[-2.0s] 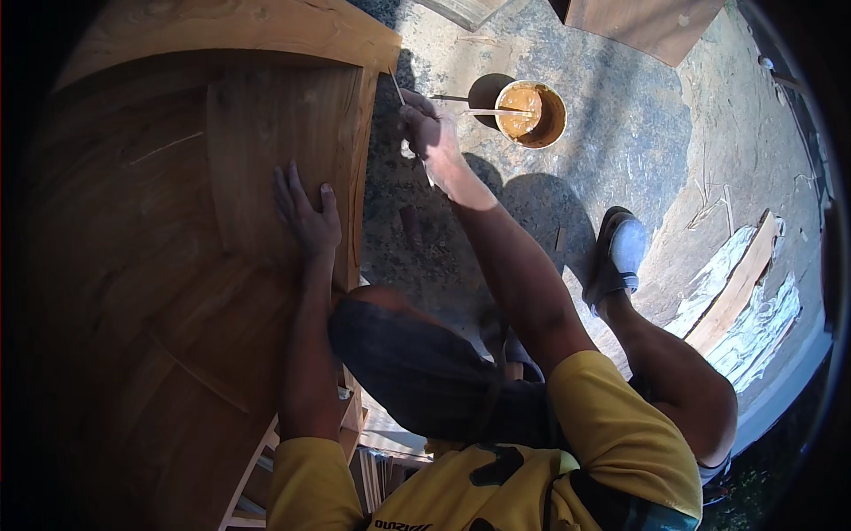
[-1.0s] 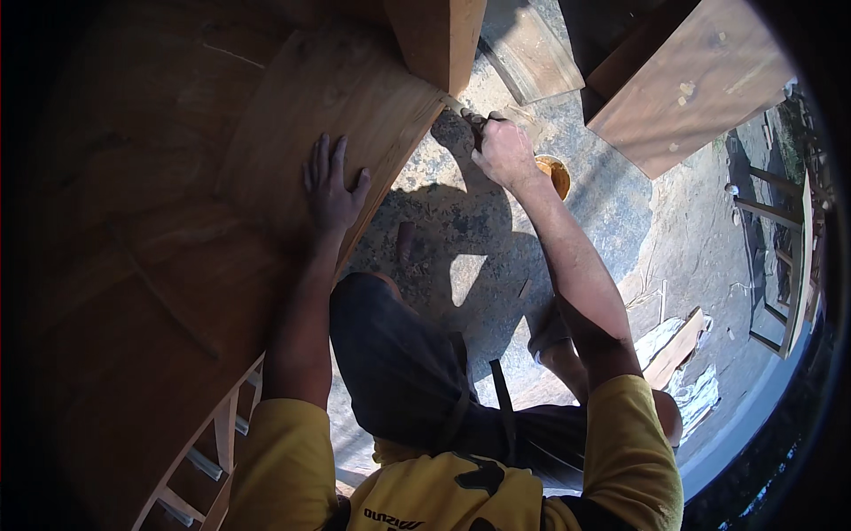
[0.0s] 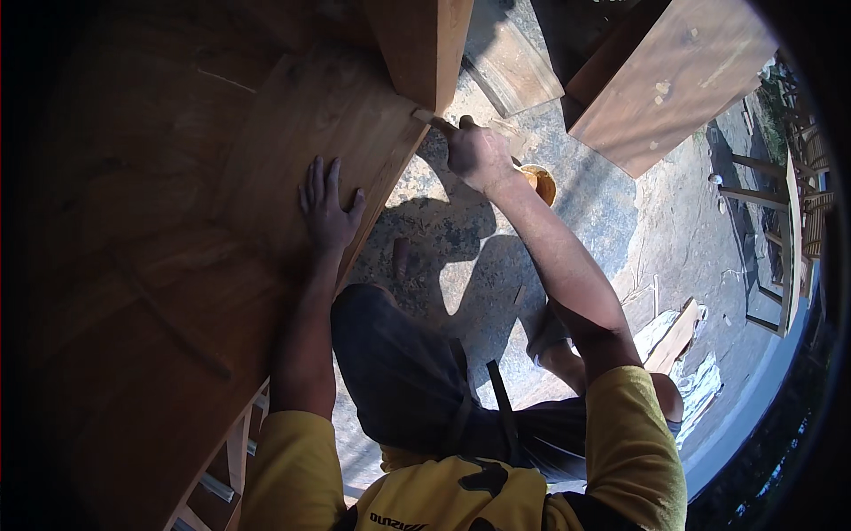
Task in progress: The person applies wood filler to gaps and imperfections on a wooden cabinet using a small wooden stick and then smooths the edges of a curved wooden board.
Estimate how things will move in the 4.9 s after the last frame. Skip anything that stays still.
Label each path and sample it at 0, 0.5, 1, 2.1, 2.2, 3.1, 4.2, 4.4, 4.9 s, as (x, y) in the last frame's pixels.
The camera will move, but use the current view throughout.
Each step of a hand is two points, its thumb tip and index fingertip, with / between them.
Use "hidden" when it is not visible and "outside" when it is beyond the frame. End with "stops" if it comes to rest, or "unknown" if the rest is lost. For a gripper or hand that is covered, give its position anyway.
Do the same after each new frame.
small flat wooden applicator stick: (436, 122) (443, 124) (547, 184) (443, 133) (428, 121) (438, 118) (451, 133) (448, 133) (445, 125)
right hand: (458, 144)/(451, 129) (459, 139)/(454, 133) (559, 187)/(558, 190) (477, 157)/(456, 134) (452, 146)/(434, 123) (468, 147)/(446, 120) (480, 158)/(480, 161) (465, 155)/(461, 148) (462, 145)/(446, 126)

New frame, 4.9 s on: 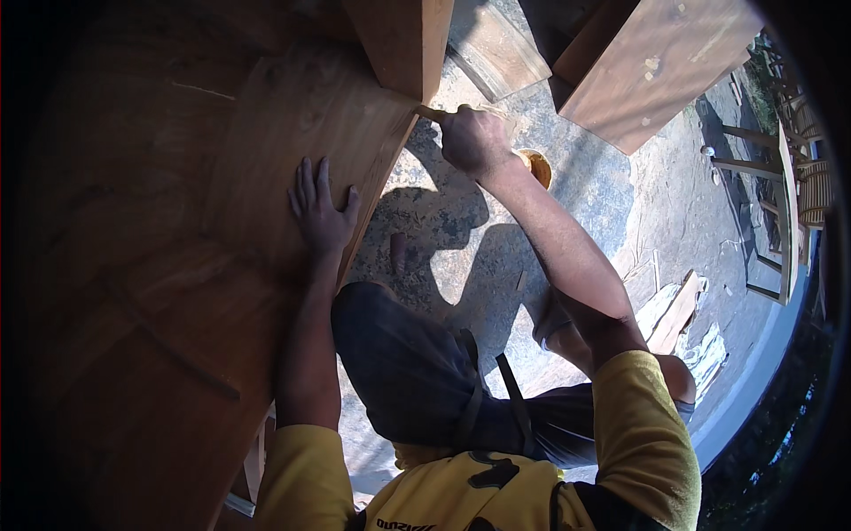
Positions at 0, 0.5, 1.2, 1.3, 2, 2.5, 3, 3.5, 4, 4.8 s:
small flat wooden applicator stick: (436, 115) (395, 103) (410, 106) (401, 104) (428, 106) (391, 102) (393, 108) (386, 103) (375, 98) (375, 89)
right hand: (455, 134)/(437, 116) (422, 129)/(403, 101) (431, 127)/(410, 99) (425, 125)/(407, 100) (446, 121)/(432, 109) (408, 110)/(409, 112) (419, 133)/(402, 108) (404, 128)/(396, 111) (375, 123)/(376, 113) (357, 116)/(360, 118)

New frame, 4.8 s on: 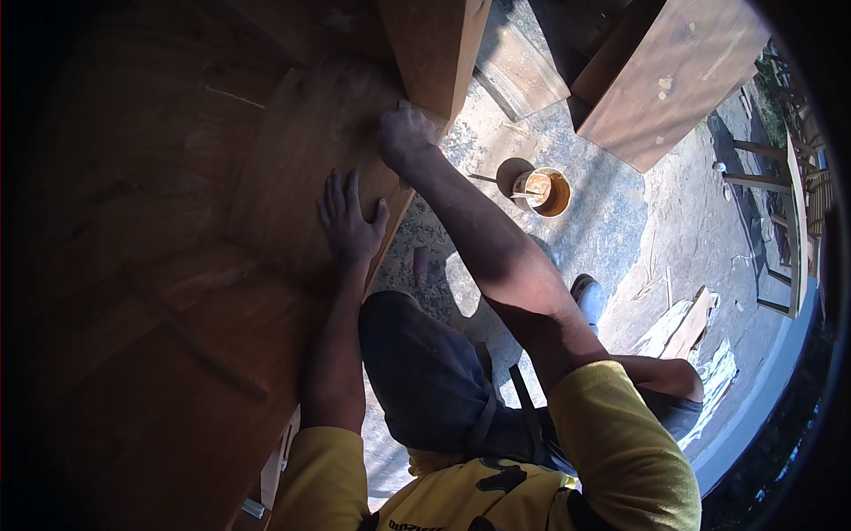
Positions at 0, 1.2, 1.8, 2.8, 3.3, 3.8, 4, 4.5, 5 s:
small flat wooden applicator stick: (403, 106) (448, 140) (474, 149) (433, 133) (448, 129) (452, 149) (457, 181) (432, 234) (391, 293)
right hand: (385, 132)/(388, 133) (459, 155)/(450, 142) (477, 172)/(474, 149) (451, 151)/(445, 138) (477, 149)/(450, 118) (478, 165)/(464, 153) (481, 199)/(470, 184) (452, 243)/(444, 233) (393, 294)/(383, 289)

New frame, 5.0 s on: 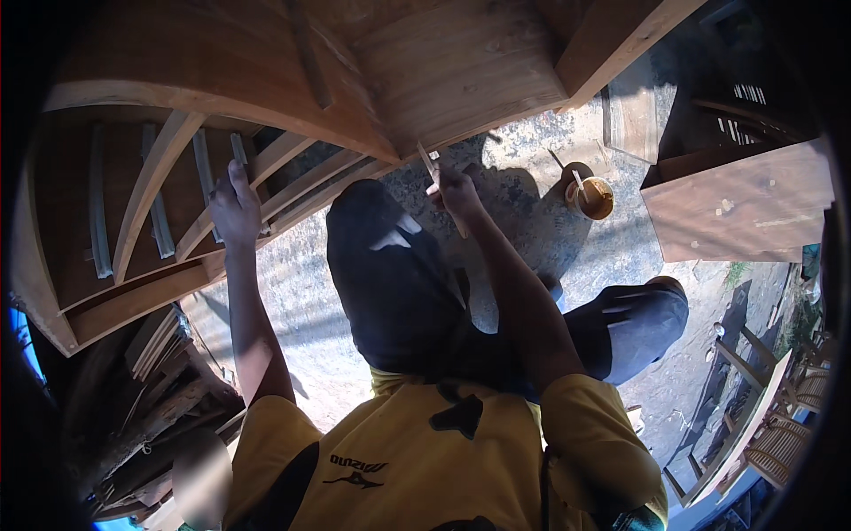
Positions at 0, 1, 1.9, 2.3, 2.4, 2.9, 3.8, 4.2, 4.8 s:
small flat wooden applicator stick: (432, 171) (418, 111) (339, 150) (348, 158) (351, 141) (343, 135) (258, 104) (257, 99) (266, 112)
right hand: (435, 172)/(427, 166) (427, 119)/(421, 105) (367, 173)/(351, 145) (370, 166)/(354, 144) (372, 166)/(356, 144) (366, 151)/(352, 133) (292, 138)/(270, 101) (302, 120)/(277, 96) (307, 138)/(281, 107)

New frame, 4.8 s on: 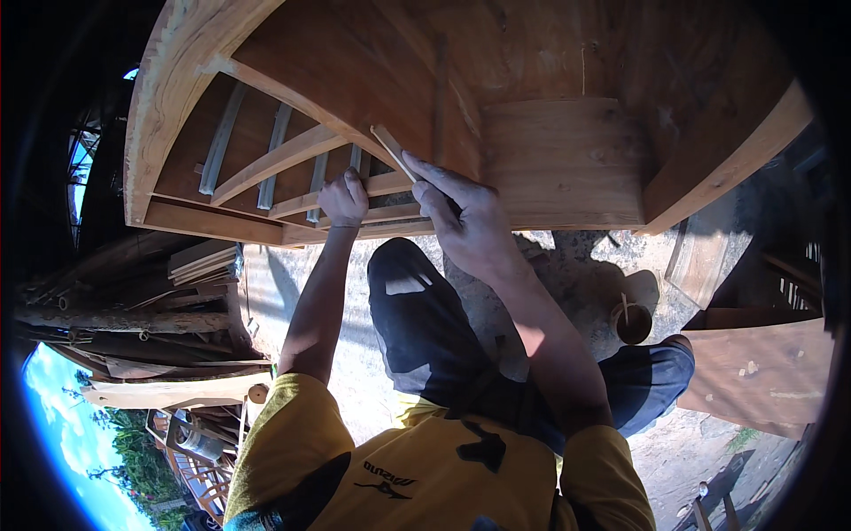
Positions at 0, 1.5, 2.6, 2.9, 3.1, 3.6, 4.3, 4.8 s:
small flat wooden applicator stick: (398, 155) (402, 152) (402, 139) (409, 135) (431, 193) (718, 308) (640, 322) (659, 326)
left hand: (352, 171)/(357, 181) (351, 173)/(356, 182) (361, 172)/(363, 181) (358, 173)/(361, 182) (366, 166)/(370, 176) (352, 170)/(343, 158) (384, 160)/(370, 151) (349, 161)/(343, 170)
right hand: (419, 189)/(409, 157) (423, 181)/(415, 148) (425, 158)/(415, 132) (421, 165)/(411, 140) (454, 203)/(444, 177) (701, 317)/(702, 322) (628, 327)/(632, 323) (648, 342)/(656, 337)

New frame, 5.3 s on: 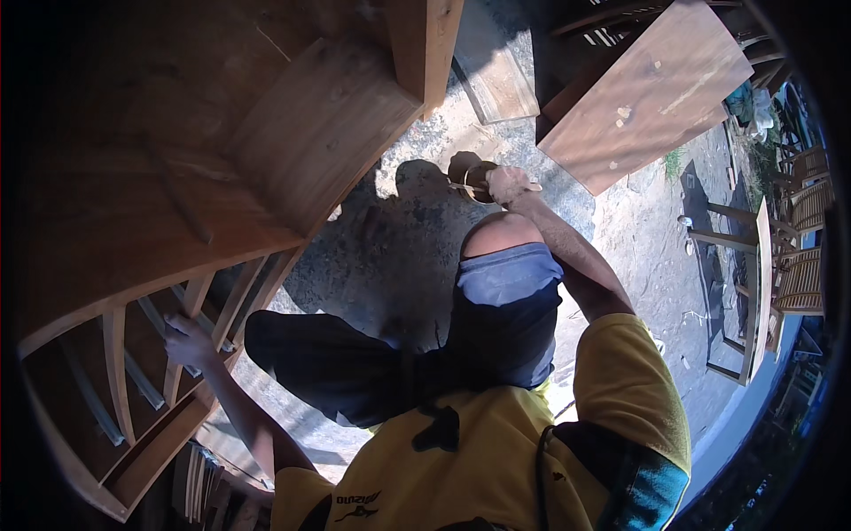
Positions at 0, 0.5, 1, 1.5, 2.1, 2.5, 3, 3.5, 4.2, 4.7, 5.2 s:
small flat wooden applicator stick: (487, 183) (506, 180) (491, 183) (493, 181) (495, 174) (498, 186) (360, 189) (283, 252) (284, 255) (290, 255) (280, 251)
left hand: (169, 309)/(178, 322) (169, 313)/(173, 319) (162, 310)/(169, 320) (164, 338)/(154, 325) (161, 341)/(151, 324) (162, 339)/(154, 324) (165, 317)/(165, 314) (170, 321)/(159, 309) stops
right hand: (494, 182)/(493, 181) (523, 184)/(513, 180) (504, 191)/(505, 189) (510, 182)/(500, 179) (509, 171)/(501, 171) (521, 184)/(509, 181) (382, 185)/(369, 187) (304, 264)/(290, 253) (306, 267)/(292, 254) (308, 254)/(292, 246) (300, 258)/(286, 248)

